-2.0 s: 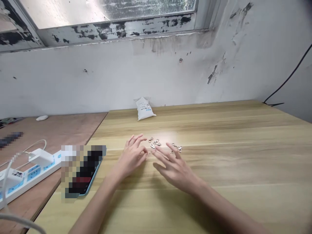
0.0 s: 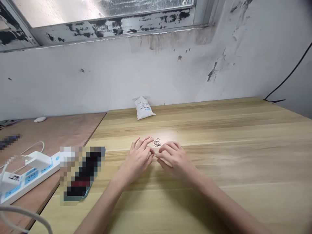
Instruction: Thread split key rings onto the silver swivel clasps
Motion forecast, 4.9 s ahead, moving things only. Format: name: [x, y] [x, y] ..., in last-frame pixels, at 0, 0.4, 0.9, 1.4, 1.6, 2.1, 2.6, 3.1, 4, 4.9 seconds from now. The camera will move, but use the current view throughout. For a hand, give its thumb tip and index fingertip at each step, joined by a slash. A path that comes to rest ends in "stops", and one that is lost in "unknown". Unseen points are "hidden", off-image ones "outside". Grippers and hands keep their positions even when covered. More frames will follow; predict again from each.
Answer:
silver swivel clasp: [155, 154] [156, 156] [161, 158] [165, 160] [165, 160] [167, 159] hidden hidden hidden hidden
silver swivel clasp: [157, 144] [157, 144] [157, 144] [157, 144] [157, 144] [159, 146] [160, 157] [159, 158] [161, 160] [160, 155]
left hand: [151, 153]/[153, 155] [153, 152]/[155, 153] [152, 156]/[160, 153] [146, 153]/[148, 156] [156, 145]/[157, 145] [158, 145]/[158, 148] [159, 154]/[160, 158] [158, 155]/[159, 159] [160, 160]/[162, 164] [157, 154]/[158, 156]
right hand: [159, 157]/[159, 160] [159, 157]/[158, 158] [159, 162]/[155, 166] [169, 158]/[169, 161] [169, 156]/[169, 159] [170, 155]/[170, 157] [163, 158]/[159, 151] [159, 162]/[157, 166] [162, 158]/[162, 165] [160, 159]/[160, 159]

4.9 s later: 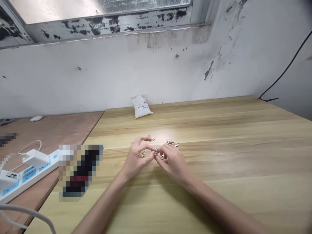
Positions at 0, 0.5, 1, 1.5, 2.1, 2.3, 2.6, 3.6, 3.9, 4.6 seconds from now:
silver swivel clasp: [156, 151] [160, 149] [155, 153] [156, 156] [157, 160] stops
silver swivel clasp: [153, 138] [153, 138] [153, 138] [153, 138] [153, 138] [154, 138] [157, 147] [160, 155] [162, 155] [157, 153]
left hand: [153, 151]/[155, 153] [151, 150]/[155, 152] [153, 152]/[154, 156] [146, 150]/[147, 152] [149, 138]/[150, 142] [149, 138]/[150, 142] [152, 145]/[151, 148] [156, 154]/[160, 155] [155, 156]/[161, 157] [153, 149]/[154, 152]
right hand: [156, 156]/[157, 156] [163, 146]/[161, 154] [158, 153]/[158, 154] [155, 163]/[157, 168] [158, 163]/[158, 165] [159, 161]/[159, 163] [160, 155]/[157, 153] [161, 156]/[166, 162] [162, 154]/[167, 160] [160, 156]/[161, 160]

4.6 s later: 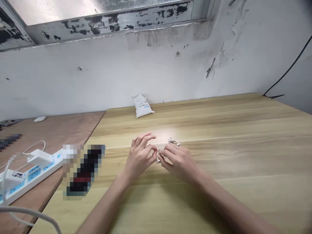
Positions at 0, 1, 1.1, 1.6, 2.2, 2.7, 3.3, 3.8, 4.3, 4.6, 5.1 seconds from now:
left hand: [154, 148]/[156, 151] [155, 150]/[157, 152] [155, 151]/[156, 153] [152, 152]/[154, 154] [157, 155]/[158, 158] [155, 150]/[155, 153] [152, 148]/[153, 150] [153, 148]/[155, 150] [151, 148]/[152, 150] [141, 150]/[142, 153] [144, 161]/[150, 155]
right hand: [161, 155]/[162, 159] [162, 152]/[160, 153] [163, 150]/[161, 152] [161, 152]/[159, 151] [159, 161]/[156, 160] [160, 154]/[159, 157] [161, 154]/[156, 153] [156, 154]/[156, 157] [159, 157]/[154, 158] [159, 157]/[156, 157] [163, 174]/[156, 165]

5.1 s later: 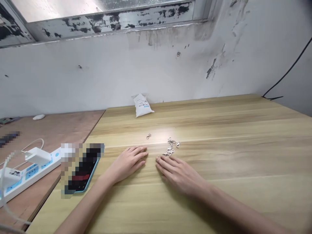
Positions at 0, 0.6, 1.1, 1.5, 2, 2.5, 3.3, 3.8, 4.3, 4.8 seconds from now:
silver swivel clasp: [149, 136] [151, 143] [154, 150] [155, 155] [158, 154] [156, 151] [152, 174] hidden hidden hidden
pile of silver swivel clasps: [172, 146] [172, 146] [172, 146] [172, 146] [172, 146] [172, 146] [172, 146] [171, 150] [162, 145] [167, 141]
left hand: [144, 161]/[150, 155] [150, 135]/[150, 139] [154, 147]/[155, 149] [155, 150]/[155, 151] [155, 154]/[160, 154] [151, 150]/[153, 151] [147, 153]/[147, 156] [153, 153]/[150, 140] [148, 150]/[152, 144] [142, 157]/[146, 152]
right hand: [163, 173]/[156, 164] [174, 162]/[168, 159] [156, 154]/[152, 149] [156, 153]/[156, 159] [157, 153]/[157, 160] [163, 153]/[159, 156] [154, 177]/[155, 179] [169, 157]/[169, 141] [161, 142]/[157, 134] [167, 157]/[168, 157]

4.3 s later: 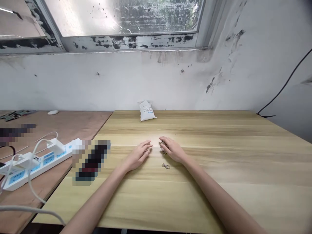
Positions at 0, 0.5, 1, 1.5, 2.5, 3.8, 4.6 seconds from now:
pile of silver swivel clasps: [162, 147] [166, 141] stops
silver swivel clasp: [166, 166] [166, 166] [167, 168] [165, 170] [156, 149] [157, 152] [155, 150]
left hand: [149, 151]/[153, 146] [143, 156]/[147, 152] [148, 148]/[151, 150] [147, 147]/[147, 150] [152, 148]/[151, 149] [156, 150]/[155, 148] [154, 149]/[155, 150]
right hand: [161, 145]/[158, 138] [166, 158]/[166, 159] [172, 164]/[172, 168] [170, 167]/[168, 169] [158, 148]/[157, 150] [156, 152]/[152, 153] [157, 150]/[153, 152]

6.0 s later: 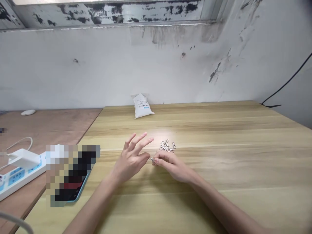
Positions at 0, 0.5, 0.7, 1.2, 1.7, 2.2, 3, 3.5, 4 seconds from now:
small split key ring: [151, 158] [149, 157] [150, 158] [148, 153] [140, 144] hidden hidden hidden hidden
small split key ring: hidden hidden hidden hidden [146, 155] [147, 155] [153, 156] stops
left hand: [147, 154]/[149, 158] [146, 153]/[148, 156] [148, 157]/[149, 159] [145, 153]/[146, 156] [140, 148]/[141, 149] [146, 154]/[145, 157] [149, 154]/[149, 158] stops
right hand: [155, 158]/[157, 167] [155, 160]/[155, 165] [157, 159]/[158, 163] [159, 156]/[159, 159] [166, 152]/[168, 155] [164, 157]/[165, 159] [161, 156]/[160, 158] stops

